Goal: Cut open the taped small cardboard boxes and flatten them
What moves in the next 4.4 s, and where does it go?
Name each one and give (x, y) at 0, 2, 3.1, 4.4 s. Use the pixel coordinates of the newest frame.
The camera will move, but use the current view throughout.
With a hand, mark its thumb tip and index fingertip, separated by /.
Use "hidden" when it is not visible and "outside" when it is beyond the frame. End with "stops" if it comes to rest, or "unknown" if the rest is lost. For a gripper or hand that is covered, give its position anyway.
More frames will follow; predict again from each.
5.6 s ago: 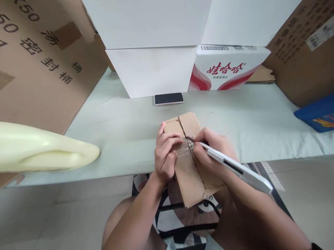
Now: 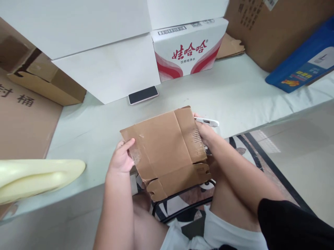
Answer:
white utility knife: (207, 122) (244, 68) hidden (209, 148)
small brown cardboard box: (166, 151) (229, 46) stops
small brown cardboard box: (48, 81) (48, 81) hidden (148, 139)
left hand: (135, 137)/(133, 134) (112, 138)/(117, 140) (84, 164)/(90, 175) (112, 141)/(103, 134)
right hand: (186, 119)/(192, 121) (218, 72)/(219, 77) unknown

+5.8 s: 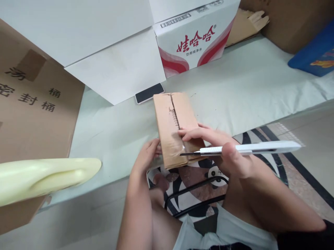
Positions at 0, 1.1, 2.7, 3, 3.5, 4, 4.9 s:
white utility knife: (243, 149) (236, 154) (232, 153) (215, 128) (208, 127) (203, 126) (232, 117)
small brown cardboard box: (176, 129) (163, 140) (171, 134) (155, 117) (156, 123) (165, 113) (172, 119)
left hand: (154, 134)/(152, 131) (182, 148)/(179, 136) (170, 146)/(171, 135) (139, 140)/(141, 130) (167, 154)/(158, 139) (158, 141)/(153, 139) (149, 150)/(157, 147)
right hand: (232, 156)/(181, 147) (191, 146)/(194, 150) (208, 146)/(218, 155) (195, 119)/(198, 115) (190, 131)/(199, 121) (183, 129)/(203, 116) (211, 108)/(219, 109)

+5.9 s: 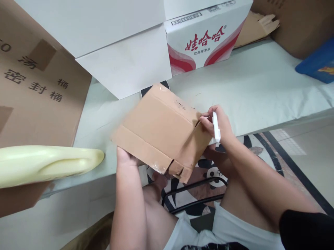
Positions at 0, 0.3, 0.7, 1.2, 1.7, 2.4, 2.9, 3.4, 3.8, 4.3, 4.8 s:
white utility knife: (216, 127) (219, 118) (228, 120) (333, 127) outside (171, 80) (99, 144) (113, 139) (115, 138) (91, 148) (101, 142)
small brown cardboard box: (163, 133) (155, 127) (159, 124) (285, 55) (254, 31) stops
left hand: (122, 130)/(133, 127) (109, 131)/(122, 123) (120, 131)/(119, 122) (108, 132)/(116, 128) (111, 131)/(119, 129) (78, 152)/(84, 150) (93, 144)/(94, 144) (111, 137)/(113, 133) (115, 134)/(116, 132) (90, 146)/(94, 142) (96, 143)/(108, 140)
right hand: (199, 119)/(207, 115) (201, 114)/(206, 113) (200, 116)/(200, 119) (293, 93)/(298, 104) outside (144, 86)/(151, 83) (105, 136)/(94, 129) (151, 137)/(149, 130) (151, 137)/(148, 130) (126, 126)/(122, 121) (71, 84)/(72, 83)

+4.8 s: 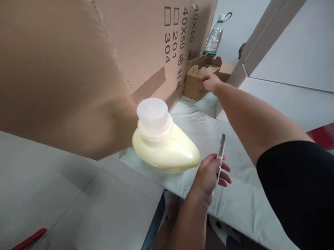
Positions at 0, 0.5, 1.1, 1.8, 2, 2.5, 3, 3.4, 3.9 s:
white utility knife: (220, 158) (211, 149) (311, 193) (327, 192) (315, 186) outside outside outside outside
small cardboard box with serrated seam: (200, 78) (209, 107) hidden hidden hidden hidden hidden hidden outside
left hand: (224, 159)/(225, 160) (234, 165)/(220, 164) (331, 189)/outside outside outside/(331, 237) outside outside outside outside
right hand: (198, 80)/(197, 79) (241, 113)/(233, 113) unknown

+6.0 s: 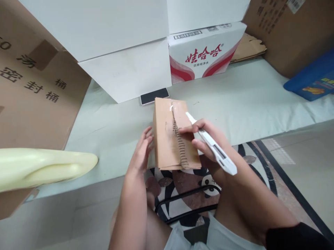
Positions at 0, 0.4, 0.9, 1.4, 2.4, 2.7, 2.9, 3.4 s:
white utility knife: (211, 144) (210, 157) (220, 140) (211, 141) (212, 151) (211, 146) (213, 146) (210, 143)
small cardboard box with serrated seam: (175, 134) (172, 146) (194, 155) (191, 155) (188, 156) (191, 155) stops
left hand: (152, 136)/(151, 126) (168, 151)/(174, 138) (192, 160)/(194, 142) (188, 158)/(191, 137) (182, 157)/(188, 138) (188, 160)/(190, 137) (189, 161)/(191, 136) (189, 163)/(189, 134)
right hand: (189, 143)/(192, 135) (183, 146)/(188, 142) (190, 123)/(190, 122) (184, 128)/(187, 124) (186, 135)/(188, 134) (187, 130)/(189, 128) (187, 129)/(189, 127) (185, 131)/(185, 129)

